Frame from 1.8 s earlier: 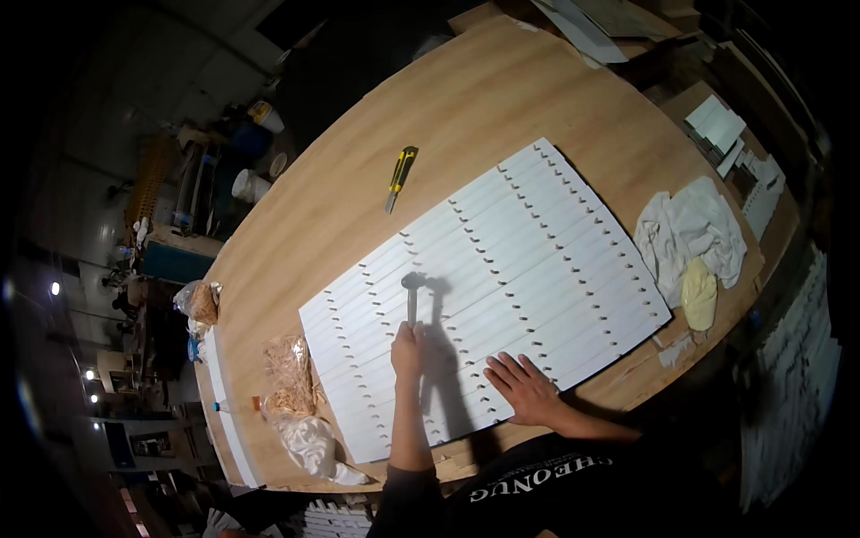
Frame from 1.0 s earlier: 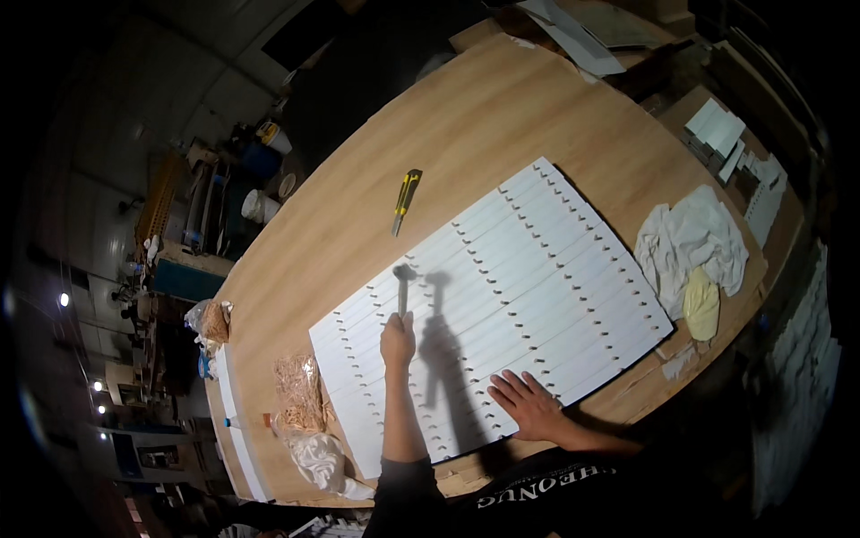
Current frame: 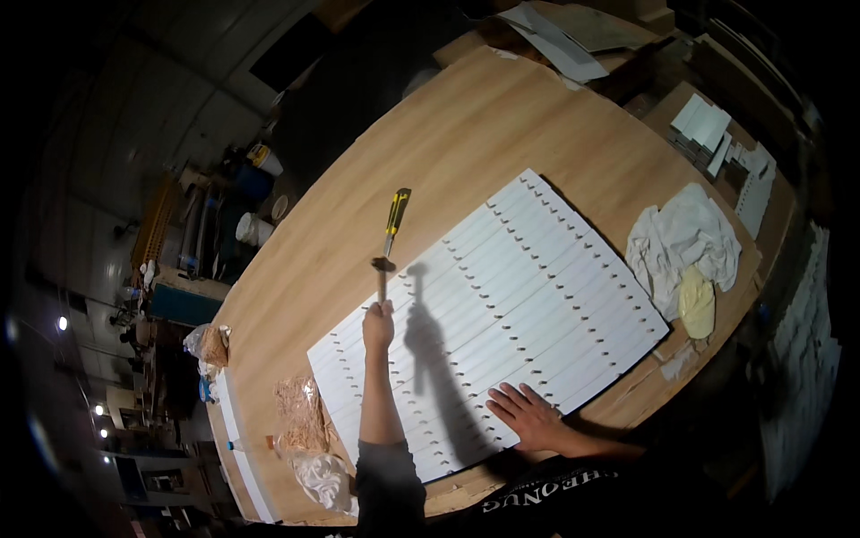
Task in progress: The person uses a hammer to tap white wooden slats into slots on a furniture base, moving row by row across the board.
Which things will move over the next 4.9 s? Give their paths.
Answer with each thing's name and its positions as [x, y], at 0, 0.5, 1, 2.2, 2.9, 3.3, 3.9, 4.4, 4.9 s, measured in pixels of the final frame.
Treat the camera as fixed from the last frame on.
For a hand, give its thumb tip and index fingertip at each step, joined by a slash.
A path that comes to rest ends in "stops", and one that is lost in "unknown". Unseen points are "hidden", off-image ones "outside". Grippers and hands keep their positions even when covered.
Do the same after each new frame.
hammer with wooden handle: [382, 296] [394, 333] [505, 451] [499, 447] [484, 425] [498, 414] [481, 399] [478, 381] [461, 357]
left hand: [386, 302]/[389, 313] [407, 338]/[411, 334] [501, 474]/[503, 474] [502, 460]/[495, 462] [489, 438]/[484, 439] [493, 435]/[485, 436] [488, 417]/[480, 418] [478, 403]/[470, 406] [466, 375]/[460, 381]
right hand: [516, 444]/[492, 404] [516, 443]/[495, 402] [563, 413]/[550, 362] stops

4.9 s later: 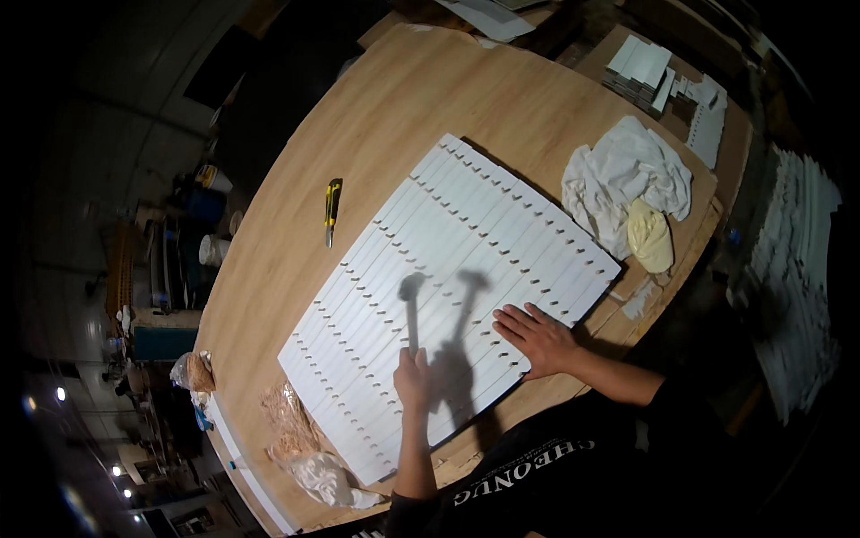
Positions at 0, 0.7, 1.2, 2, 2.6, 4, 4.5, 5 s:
hammer with wooden handle: [413, 334] [405, 312] [385, 292] [373, 273] [358, 259] [518, 362] [495, 347] [493, 331]
left hand: [421, 350]/[418, 358] [411, 330]/[406, 338] [395, 311]/[393, 321] [381, 285]/[379, 295] [368, 267]/[369, 279] [510, 382]/[501, 382] [502, 361]/[494, 365] [491, 348]/[479, 355]

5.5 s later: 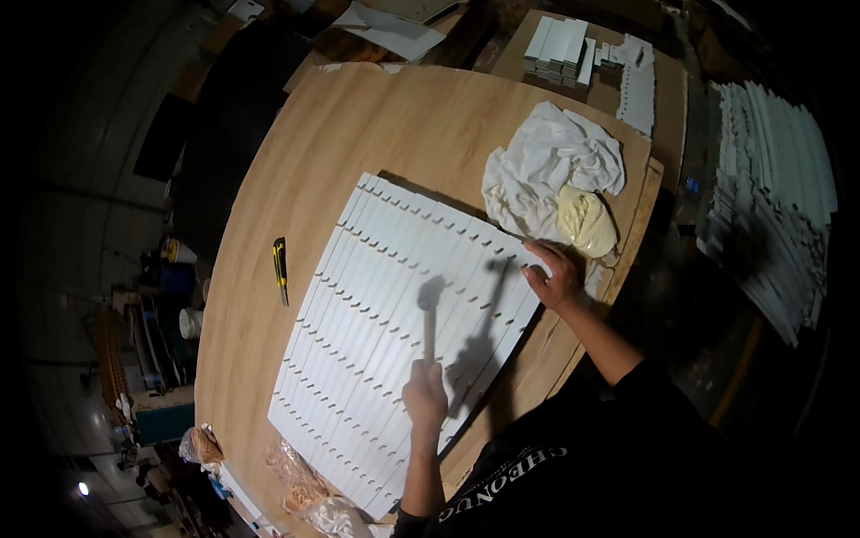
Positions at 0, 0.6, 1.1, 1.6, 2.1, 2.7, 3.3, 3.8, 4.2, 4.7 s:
hammer with wooden handle: [430, 346] [418, 329] [398, 317] [389, 312] [366, 299] [360, 284] [349, 277] [333, 258] [325, 259] [338, 227]
left hand: [436, 363]/[433, 370] [420, 345]/[417, 354] [410, 333]/[408, 339] [392, 322]/[392, 333] [374, 310]/[375, 320] [365, 298]/[365, 309] [354, 287]/[353, 299] [341, 270]/[344, 282] [333, 269]/[339, 281] [344, 235]/[346, 249]

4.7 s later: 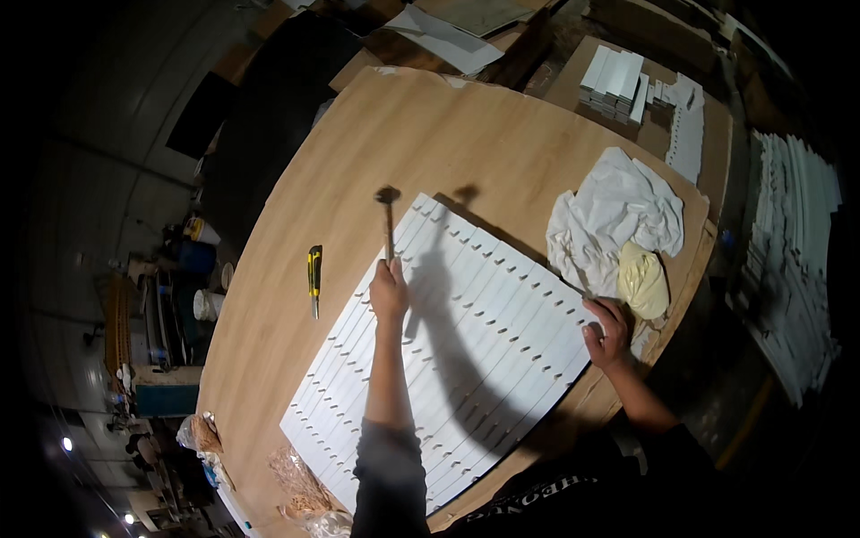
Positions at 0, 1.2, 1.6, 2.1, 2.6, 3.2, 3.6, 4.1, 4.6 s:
hammer with wooden handle: [390, 247] [407, 253] [412, 261] [418, 268] [432, 277] [455, 292] [458, 298] [472, 319] [492, 325]
left hand: [395, 258]/[394, 272] [410, 265]/[407, 279] [417, 274]/[415, 289] [429, 281]/[425, 297] [437, 291]/[429, 306] [457, 309]/[449, 320] [461, 317]/[451, 326] [479, 340]/[468, 349] [492, 349]/[480, 356]

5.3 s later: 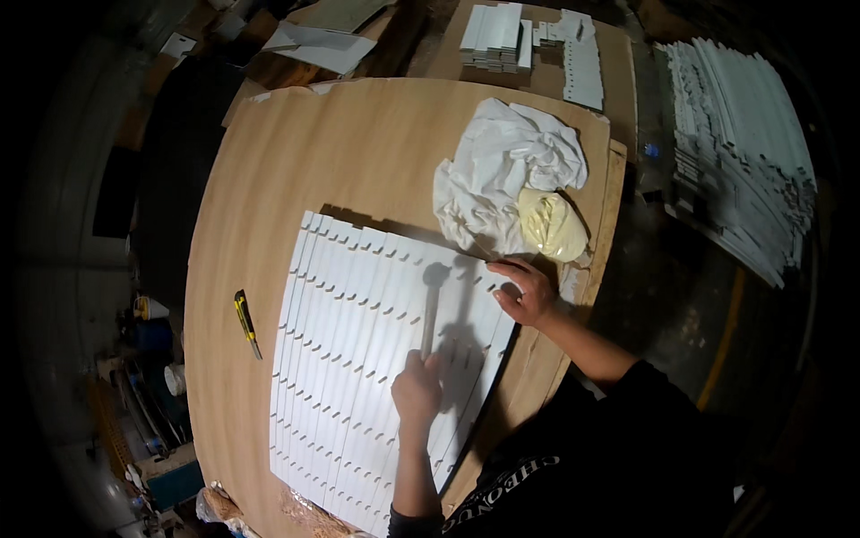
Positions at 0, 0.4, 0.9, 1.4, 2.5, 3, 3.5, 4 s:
hammer with wooden handle: [427, 332] [438, 343] [461, 349] [476, 350] [392, 448] [382, 537] [388, 532] [388, 532]
left hand: [435, 356]/[425, 364] [449, 366]/[437, 372] [466, 373]/[452, 378] [480, 377]/[466, 380] [412, 474]/[415, 469] outside [370, 513]/[377, 512] [385, 513]/[381, 517]
right hand: [500, 290]/[496, 266] [501, 290]/[496, 264] [510, 289]/[503, 261] [522, 256]/[512, 244] [527, 220]/[518, 204] [535, 215]/[527, 202] [548, 248]/[537, 231] [487, 406]/[475, 402]

